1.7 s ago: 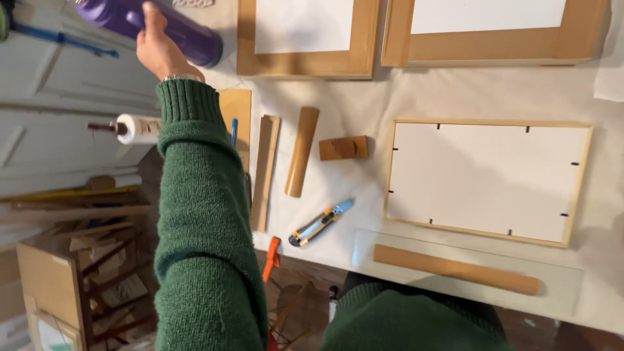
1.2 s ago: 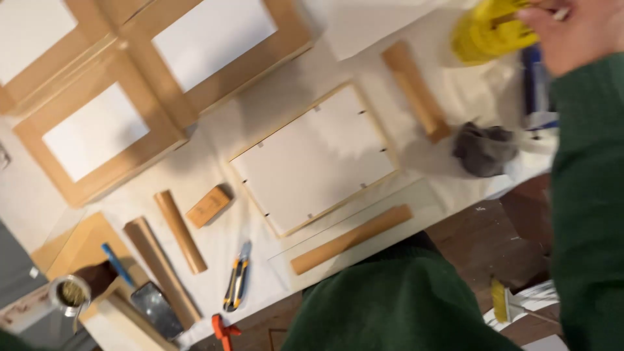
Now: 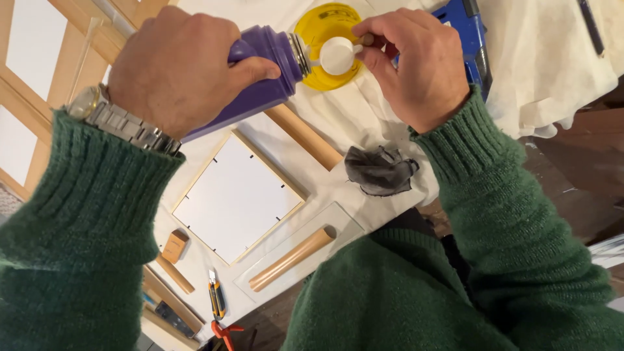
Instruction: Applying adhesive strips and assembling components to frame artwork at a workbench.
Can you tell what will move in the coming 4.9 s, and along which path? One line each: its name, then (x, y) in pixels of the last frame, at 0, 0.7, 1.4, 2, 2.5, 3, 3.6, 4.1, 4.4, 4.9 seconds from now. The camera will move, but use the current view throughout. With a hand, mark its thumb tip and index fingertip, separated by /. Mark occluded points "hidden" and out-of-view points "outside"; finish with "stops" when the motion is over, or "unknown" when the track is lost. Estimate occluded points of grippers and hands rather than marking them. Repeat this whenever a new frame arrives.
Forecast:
purple thermos: (237, 80) (228, 87) (237, 60) hidden hidden hidden hidden hidden hidden hidden
foam brush with wooden handle: (367, 40) (361, 33) (354, 60) (354, 172) (354, 237) (279, 286) (259, 284) (285, 265) (313, 252) (287, 292)
left hand: (269, 70)/(222, 64) (257, 78)/(221, 78) (171, 34)/(191, 62) unknown
right hand: (367, 52)/(365, 37) (363, 45)/(361, 27) (359, 62)/(366, 52) (392, 55)/(393, 52) (374, 252)/(379, 248) (276, 286)/(284, 283) (266, 288)/(265, 280) (294, 271)/(293, 265) (327, 260)/(324, 252) (285, 303)/(291, 304)

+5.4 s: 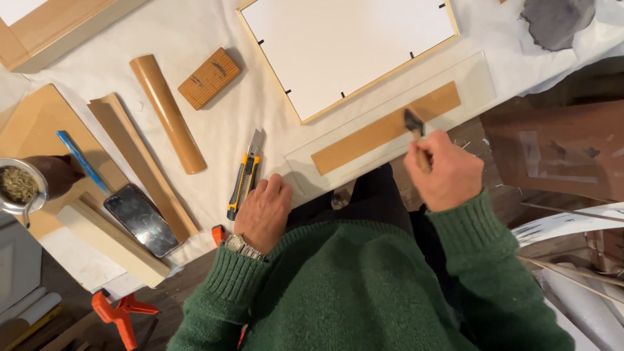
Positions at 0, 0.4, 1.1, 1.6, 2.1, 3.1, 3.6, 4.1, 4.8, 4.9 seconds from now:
foam brush with wooden handle: (418, 137) (392, 136) (326, 162) (321, 165) (361, 151) outside outside stops
brown gummed tape strip: (386, 129) (386, 129) (386, 129) (386, 129) (386, 129) (386, 129) (386, 129) (366, 149) (372, 159) (371, 147)
left hand: (283, 202)/(284, 196) (281, 201)/(282, 193) (277, 199)/(277, 193) (279, 202)/(277, 192) (276, 197)/(279, 193) (283, 205)/(287, 200) (275, 202)/(277, 199) (273, 206)/(273, 203) (333, 202)/(316, 188) (335, 201)/(318, 183)
right hand: (398, 151)/(411, 157) (384, 144)/(395, 152) (330, 173)/(341, 170) (317, 189)/(325, 187) (360, 174)/(365, 172) outside (531, 86)/(500, 94) (463, 110)/(453, 116) (443, 127)/(438, 121) (439, 106)/(437, 99)

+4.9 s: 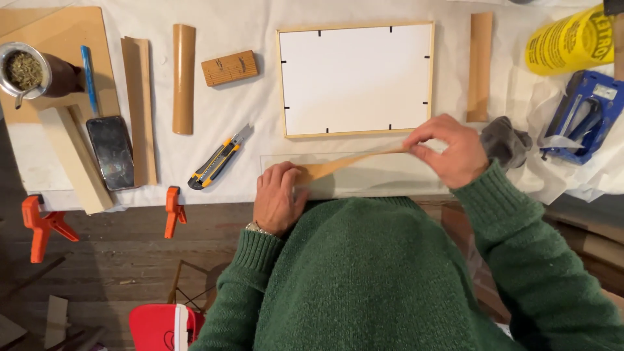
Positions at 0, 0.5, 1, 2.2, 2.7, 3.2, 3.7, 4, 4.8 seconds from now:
brown gummed tape strip: (351, 161) (349, 123) (351, 120) (350, 120) (353, 119) (359, 116) (362, 116) stops
left hand: (306, 194)/(299, 173) (289, 127)/(275, 115) (290, 126)/(275, 112) (333, 160)/(300, 126) (384, 162)/(356, 122) (404, 158)/(379, 118) (411, 158)/(390, 118) (439, 165)/(430, 120) (417, 168)/(408, 125)
right hand: (410, 149)/(410, 143) (417, 119)/(422, 113) (417, 118)/(423, 114) (417, 115)/(423, 114) (422, 115)/(427, 113) (430, 115)/(437, 111) (443, 114)/(454, 109) (445, 118)/(456, 113) (447, 121)/(464, 114)

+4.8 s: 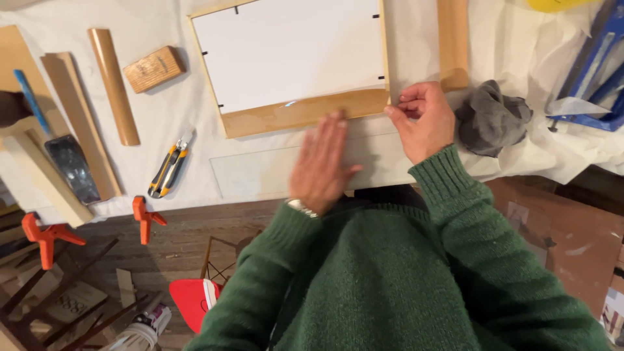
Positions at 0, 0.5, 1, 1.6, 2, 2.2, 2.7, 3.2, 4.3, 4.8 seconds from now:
gray cloth rag: (493, 119) (475, 119) (491, 175) (348, 199) (264, 231) (325, 240) (341, 130) (230, 145) (365, 103) (267, 103)
left hand: (359, 168)/(339, 121) (252, 192)/(210, 167) (288, 172)/(259, 137) (267, 235)/(284, 196) (192, 244)/(206, 230) (229, 252)/(236, 244) (171, 113)/(177, 128) (179, 109)/(186, 126) (188, 103)/(188, 120) (192, 105)/(193, 118)
right hand: (389, 108)/(409, 96) (467, 139)/(493, 124) (546, 173)/(557, 182) (379, 209)/(376, 192) (304, 266)/(305, 251) (297, 298)/(276, 267) (320, 135)/(333, 115) (210, 148)/(217, 134) (339, 103)/(348, 87) (254, 126)/(259, 108)

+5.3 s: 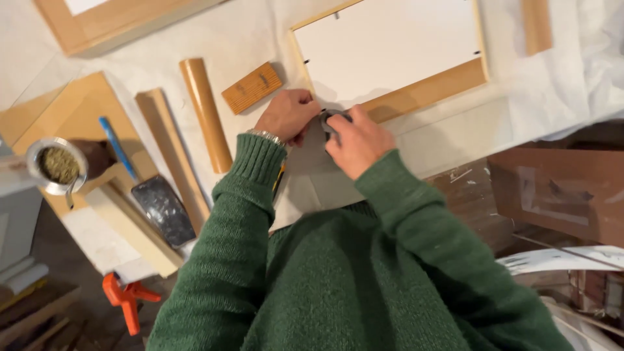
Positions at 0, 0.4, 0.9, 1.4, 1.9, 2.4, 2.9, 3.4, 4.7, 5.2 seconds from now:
brown gummed tape strip: (407, 99) (407, 99) (407, 99) (407, 99) (407, 99) (492, 81) outside (363, 20) stops
gray cloth rag: (332, 122) (347, 129) (444, 93) (605, 95) outside stops
wooden picture frame with white backing: (390, 55) (390, 55) (390, 55) (390, 55) (408, 59) (434, 70) (404, 50) (391, 63) stops
brown gummed tape strip: (173, 162) (173, 162) (173, 162) (173, 162) (173, 162) (173, 162) (173, 162) (173, 162) (173, 162) (187, 186)
left hand: (316, 106)/(312, 119) (317, 107)/(311, 120) (322, 103)/(317, 117) (336, 82)/(321, 96) outside/(402, 14) (466, 12)/(417, 64) (409, 91)/(436, 106) (312, 134)/(329, 137) (299, 281)/(301, 275) (272, 305)/(274, 294)
right hand: (336, 140)/(337, 123) (350, 147)/(351, 130) (458, 101)/(460, 83) (621, 99)/outside (493, 81)/(468, 113) (561, 39)/(512, 89) outside/(423, 18) outside (235, 246)/(219, 247) (198, 265)/(195, 267)

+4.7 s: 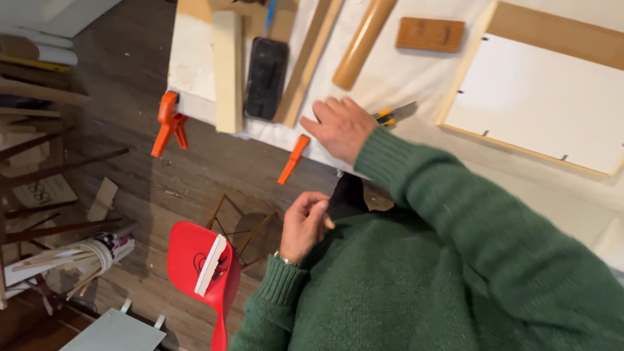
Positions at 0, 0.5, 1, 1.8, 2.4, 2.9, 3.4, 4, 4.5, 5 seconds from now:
brown gummed tape strip: (311, 59) (309, 57) (432, 72) (503, 200) (506, 199) (503, 204) (506, 215) stops
yellow and black utility knife: (386, 117) (386, 117) (386, 117) (386, 117) (386, 117) (386, 117) (386, 117) (386, 117) (386, 117) (390, 138)
left hand: (325, 205)/(328, 203) (287, 206)/(293, 200) (320, 185)/(325, 179) (393, 216)/(389, 203) (426, 178)/(419, 157) (438, 182)/(427, 162) (450, 186)/(440, 171) (445, 177)/(433, 171) (434, 174)/(421, 164) (408, 159)/(416, 130)
right hand: (319, 130)/(306, 120) (287, 116)/(286, 115) (514, 120)/(536, 102) (563, 244)/(571, 239) (596, 254)/(621, 250) (587, 251)/(604, 243) outside outside outside outside

